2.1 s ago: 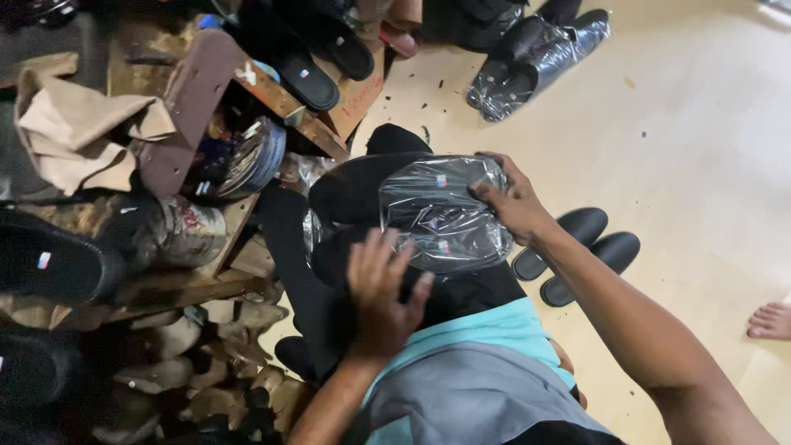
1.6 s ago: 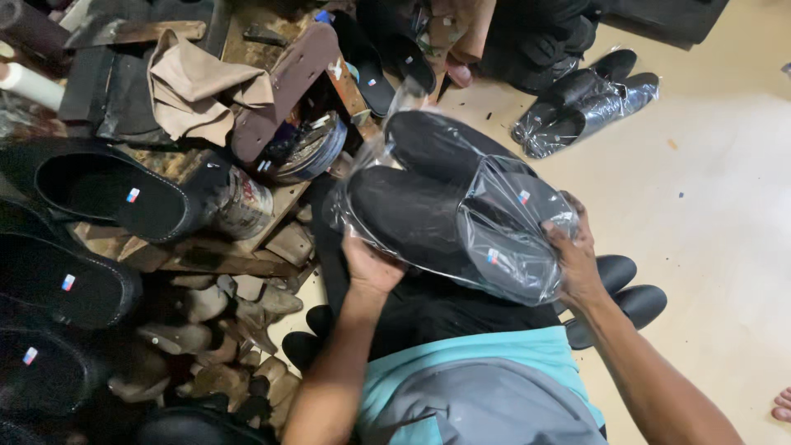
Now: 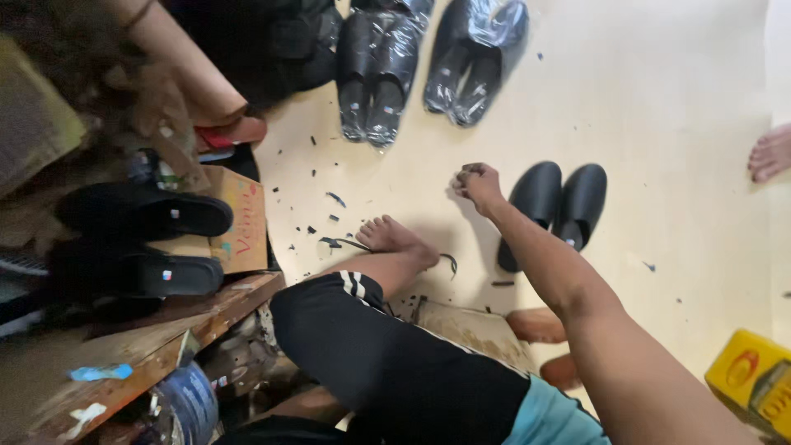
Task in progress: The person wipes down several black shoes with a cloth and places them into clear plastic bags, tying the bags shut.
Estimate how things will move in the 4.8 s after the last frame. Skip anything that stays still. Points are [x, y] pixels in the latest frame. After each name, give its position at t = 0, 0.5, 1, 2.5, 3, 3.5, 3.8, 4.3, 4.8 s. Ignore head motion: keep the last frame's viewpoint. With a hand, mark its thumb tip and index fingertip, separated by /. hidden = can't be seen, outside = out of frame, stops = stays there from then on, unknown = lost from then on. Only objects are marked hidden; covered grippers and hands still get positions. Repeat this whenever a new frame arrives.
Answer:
black slip-on shoe: [580, 208] [580, 208] [539, 207] outside stops
black slip-on shoe: [533, 204] [533, 204] [496, 223] hidden hidden hidden hidden hidden hidden
right hand: [459, 175]/[464, 168] [529, 258]/[538, 231] [512, 252]/[514, 234] unknown

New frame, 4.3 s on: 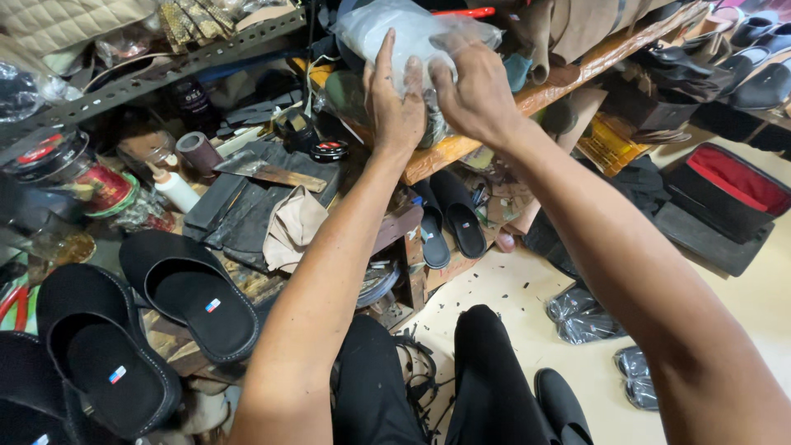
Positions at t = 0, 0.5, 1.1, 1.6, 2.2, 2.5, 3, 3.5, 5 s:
clear plastic bag: hidden hidden [453, 77] [507, 115] [515, 293] [492, 418] [470, 397] outside [436, 403]
left hand: [413, 62]/[390, 30] [417, 62]/[406, 39] [411, 98]/[416, 42] [414, 95]/[416, 43] [363, 167]/[406, 172] [416, 399]/[476, 355] [339, 424]/[348, 415] outside outside/[397, 375]
right hand: [435, 56]/[432, 42] [438, 49]/[441, 72] [457, 89]/[468, 117] [562, 148]/[558, 162] [694, 291]/[699, 326] [607, 307]/[622, 327] outside outside [571, 419]/[577, 421]

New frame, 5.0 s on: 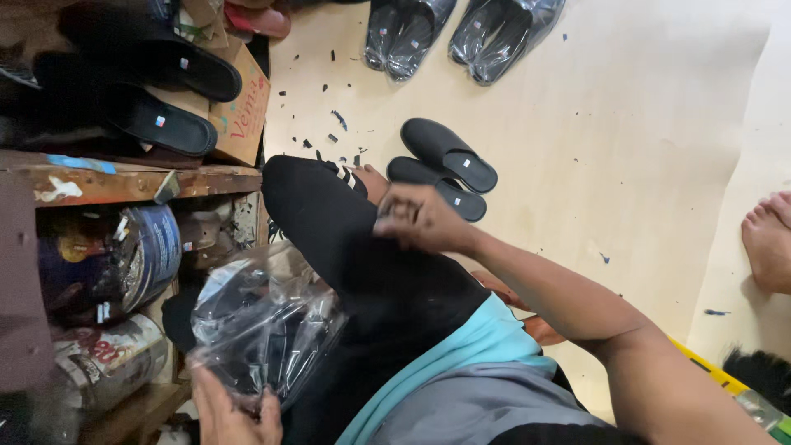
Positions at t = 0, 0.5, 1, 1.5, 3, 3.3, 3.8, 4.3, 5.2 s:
black slip-on shoe: [447, 153] [445, 146] [427, 106] [358, 276] [322, 218] [309, 211] [312, 173] [272, 182] [184, 329]
black slip-on shoe: [435, 185] [435, 185] [435, 185] [435, 185] [435, 185] [435, 185] [435, 185] [447, 171] [400, 259]
clear plastic bag: [266, 324] [236, 335] [207, 345] [202, 308] [316, 263] [332, 266] [328, 244] [275, 240] [173, 304]
right hand: [373, 231]/[383, 222] [424, 163]/[431, 147] [451, 133]/[450, 115] [385, 316]/[354, 267] [364, 291]/[381, 237] [436, 289]/[430, 266] [433, 220]/[425, 198] [458, 183]/[463, 181] [449, 331]/[434, 289]

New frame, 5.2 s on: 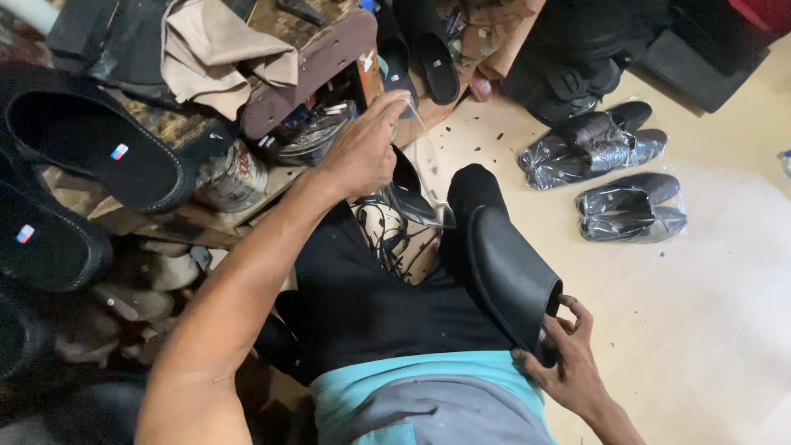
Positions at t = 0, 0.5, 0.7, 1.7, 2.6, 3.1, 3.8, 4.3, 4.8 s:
black slip-on shoe: [405, 192] hidden hidden [474, 187] [476, 209] [468, 202] [413, 190] [371, 192] [370, 193]
black slip-on shoe: [513, 282] [531, 276] [518, 206] [529, 214] [514, 223] [522, 223] [467, 206] [429, 195] [429, 200]
clear plastic bag: [414, 173] [420, 143] [525, 169] [510, 218] [492, 224] [489, 217] [433, 208] [399, 210] [399, 208]
left hand: [386, 145]/[406, 99] [440, 164]/[493, 127] [529, 238]/[588, 188] [458, 297]/[478, 271] [459, 275]/[459, 280] [438, 277]/[436, 303] [418, 293]/[417, 322] [367, 288]/[373, 315] [366, 294]/[362, 319]
right hand: [518, 356]/[531, 317] [585, 325]/[536, 290] [583, 249]/[554, 237] [444, 269]/[456, 243] [506, 217]/[508, 216] [444, 266]/[451, 268] [419, 270]/[419, 269] [420, 219]/[419, 216] [388, 250]/[378, 261]

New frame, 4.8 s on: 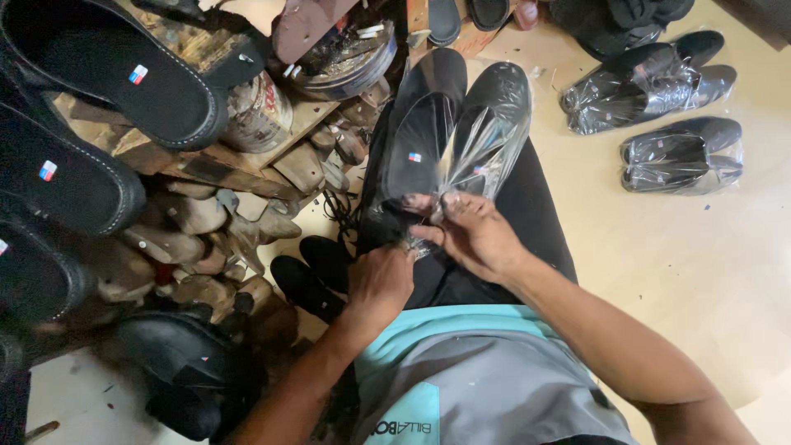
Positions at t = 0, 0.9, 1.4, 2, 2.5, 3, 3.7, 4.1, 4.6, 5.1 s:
left hand: [411, 246]/[405, 272] [449, 218]/[440, 227] [464, 224]/[451, 228] [451, 215]/[445, 214] [437, 242]/[427, 248] [443, 219]/[433, 243] [437, 222]/[445, 223] [442, 223]/[447, 222] [447, 224]/[453, 234] [452, 222]/[453, 237]
right hand: [442, 199]/[432, 211] [455, 249]/[464, 256] [468, 267]/[485, 286] [469, 226]/[468, 215] [471, 224]/[466, 245] [443, 251]/[443, 275] [430, 308]/[445, 288] [447, 293]/[460, 274] [466, 241]/[479, 224] [469, 235]/[473, 237]

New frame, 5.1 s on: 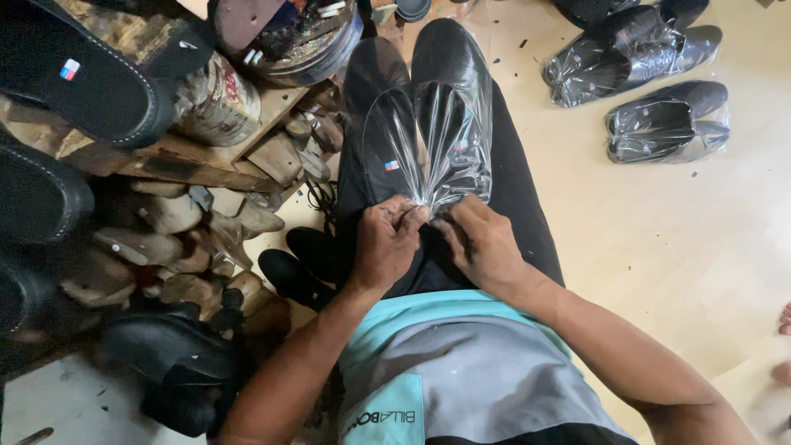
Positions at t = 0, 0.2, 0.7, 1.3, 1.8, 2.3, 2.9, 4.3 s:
black slip-on shoe: [381, 121] [379, 121] [380, 115] [382, 117] [379, 112] [381, 112] [380, 109] [433, 99]
black slip-on shoe: [451, 111] [450, 113] [451, 110] [454, 117] [451, 114] [452, 113] [451, 109] [537, 116]
clear plastic bag: [418, 124] [416, 123] [420, 121] [423, 125] [420, 121] [420, 119] [419, 118] [479, 112]
left hand: [422, 209]/[424, 224] [420, 200]/[417, 214] [419, 185]/[412, 197] [437, 206]/[431, 217] [433, 188]/[422, 203] [427, 198]/[422, 196] [423, 198]/[425, 191] [445, 226]/[439, 191]
right hand: [438, 221]/[443, 223] [444, 229]/[450, 236] [463, 215]/[469, 233] [436, 226]/[429, 223] [430, 246]/[440, 249] [434, 250]/[434, 252] [433, 215]/[440, 219] [508, 227]/[508, 205]

